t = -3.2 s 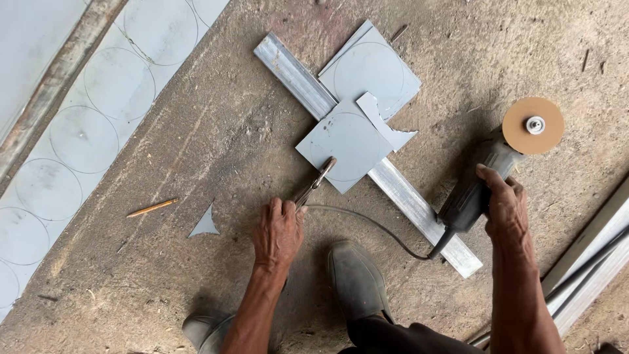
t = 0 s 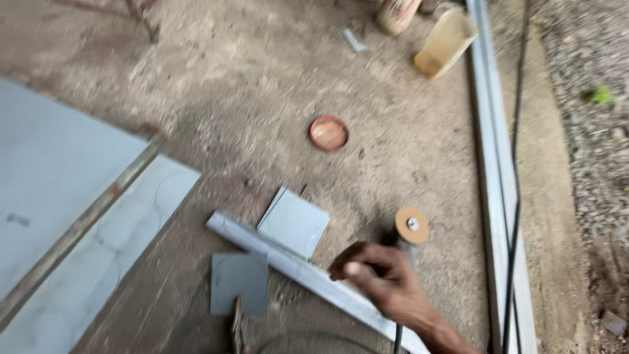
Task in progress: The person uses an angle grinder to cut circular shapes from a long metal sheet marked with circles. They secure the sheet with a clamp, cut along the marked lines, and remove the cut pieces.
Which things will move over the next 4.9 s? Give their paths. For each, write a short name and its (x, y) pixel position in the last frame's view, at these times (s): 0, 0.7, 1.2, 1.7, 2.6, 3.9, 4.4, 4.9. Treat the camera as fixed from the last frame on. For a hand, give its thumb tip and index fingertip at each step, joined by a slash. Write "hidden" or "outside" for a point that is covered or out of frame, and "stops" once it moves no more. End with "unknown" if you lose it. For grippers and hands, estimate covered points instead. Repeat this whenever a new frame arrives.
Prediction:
locking pliers: (238, 332) (309, 266) (319, 223) (329, 213) (308, 262) (332, 226) (283, 284) (233, 283)
square metal plate: (239, 283) (313, 222) (328, 185) (321, 191) (320, 199) (285, 162) stops
long metal strip marked with circles: (108, 258) (108, 258) (108, 258) (108, 258) (108, 258) (108, 258) (108, 258) outside
left hand: (251, 319)/(248, 337) (309, 283)/(313, 292) (320, 241)/(324, 248) (328, 225)/(336, 238) (303, 275)/(297, 289) (235, 314)/(232, 310) outside outside
right hand: (347, 267)/(340, 274) (312, 274)/(307, 284) (317, 253)/(312, 242) (331, 228)/(324, 237) (316, 276)/(316, 279) (337, 226)/(329, 228) (286, 294)/(284, 294) (239, 287)/(235, 268)

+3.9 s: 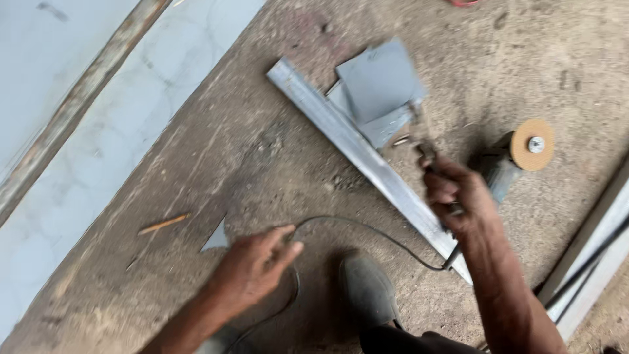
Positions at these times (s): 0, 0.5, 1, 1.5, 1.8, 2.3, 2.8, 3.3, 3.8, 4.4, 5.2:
locking pliers: (429, 157) (344, 202) (289, 180) (279, 203) (279, 203) (279, 203) (279, 203) (279, 203) (279, 203) (269, 219) (266, 241)
long metal strip marked with circles: (103, 152) (103, 152) (70, 181) (79, 173) (75, 189) (70, 198) (115, 220) (184, 228) (200, 212) (211, 203) (214, 201)
left hand: (297, 243)/(291, 227) (84, 295)/(63, 293) (37, 227)/outside (22, 211)/outside outside outside outside (88, 265)/(89, 282) (116, 239)/(105, 269) (127, 230)/(126, 247) (121, 237)/(109, 246)
right hand: (439, 164)/(428, 164) (349, 219)/(345, 216) (297, 191)/(295, 168) (223, 219)/(226, 201) (143, 190)/(163, 177) (107, 181)/(143, 168) (201, 229)/(218, 209) (331, 241)/(353, 219) (360, 230)/(380, 206) (305, 228)/(311, 227) (325, 233)/(325, 222)

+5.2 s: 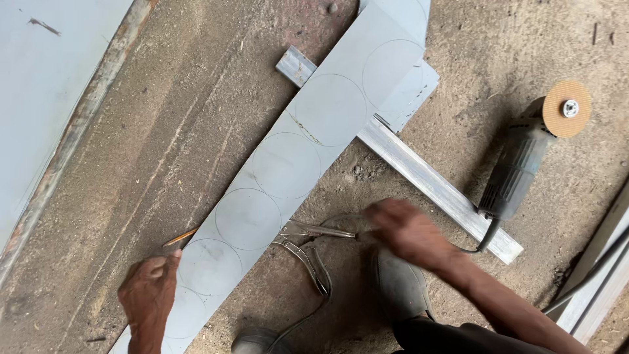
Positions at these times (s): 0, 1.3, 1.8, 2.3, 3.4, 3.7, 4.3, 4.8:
angle grinder: (523, 159) (523, 159) (523, 159) (523, 159) hidden hidden outside outside
left hand: (177, 253)/(166, 262) (244, 323)/(239, 284) (265, 345)/(254, 305) outside/(288, 320) unknown
right hand: (377, 230)/(376, 219) (498, 171)/(543, 147) (431, 112)/(451, 80) (528, 153)/(578, 142) (375, 257)/(373, 241) (443, 221)/(428, 207) outside outside

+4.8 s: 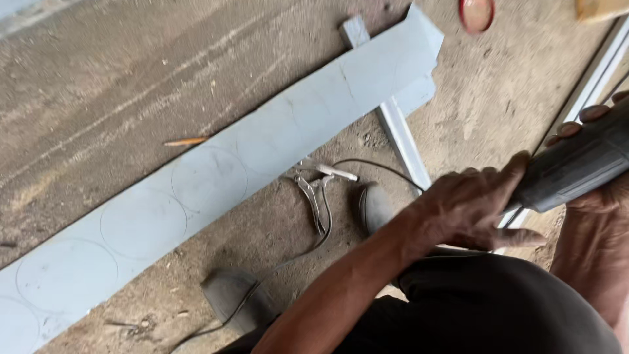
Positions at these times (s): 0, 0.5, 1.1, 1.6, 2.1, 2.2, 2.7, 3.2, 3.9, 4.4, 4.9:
angle grinder: (580, 162) (544, 133) (447, 127) (445, 128) (441, 129) (440, 128) (439, 128) (442, 125) (445, 129) (447, 126) (446, 123)
long metal strip marked with circles: (211, 180) (211, 180) (231, 173) (234, 179) (237, 179) (236, 179) (238, 180) (243, 178) stops
left hand: (521, 216)/(509, 164) (446, 154)/(427, 139) (359, 124)/(347, 70) stops
right hand: outside/(601, 111) (543, 125)/(541, 117) (450, 121)/(459, 105) (445, 124)/(454, 107) (444, 124)/(452, 107) (443, 124)/(451, 106) (441, 122)/(450, 106) (443, 120)/(450, 103) (443, 126)/(449, 103) (446, 121)/(449, 102) (448, 118)/(451, 99)

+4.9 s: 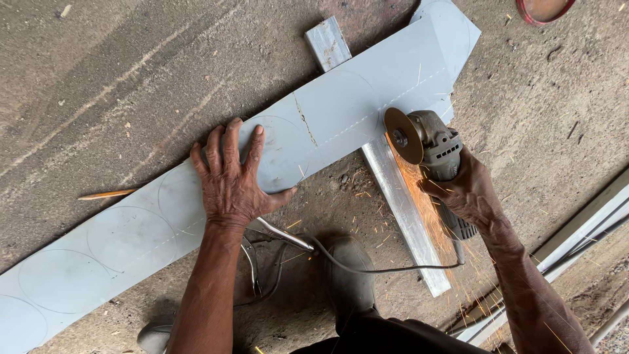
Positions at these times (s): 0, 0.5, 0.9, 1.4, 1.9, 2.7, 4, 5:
angle grinder: (441, 166) (442, 167) (440, 155) (443, 159) (441, 162) (439, 163) (438, 154) (438, 145)
right hand: (420, 187)/(435, 153) (424, 187)/(438, 151) (420, 176)/(438, 147) (424, 180)/(442, 153) (420, 182)/(435, 148) (421, 185)/(437, 153) (416, 175)/(431, 137) (415, 168)/(434, 133)

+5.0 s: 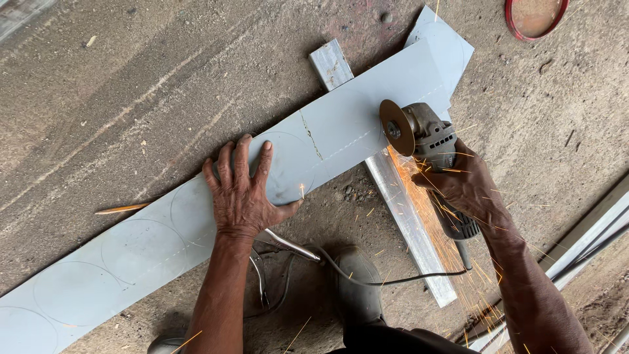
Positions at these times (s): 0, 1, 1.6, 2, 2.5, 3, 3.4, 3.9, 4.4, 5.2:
angle grinder: (437, 159) (437, 159) (437, 153) (436, 146) (437, 147) (437, 145) (436, 139) (436, 137) (435, 135) (434, 131)
right hand: (416, 182)/(433, 148) (414, 182)/(431, 151) (415, 178)/(431, 144) (414, 171)/(431, 143) (415, 171)/(431, 145) (413, 167)/(428, 142) (413, 162)/(429, 136) (412, 160)/(425, 130) (413, 160)/(426, 136) (411, 155)/(424, 133)

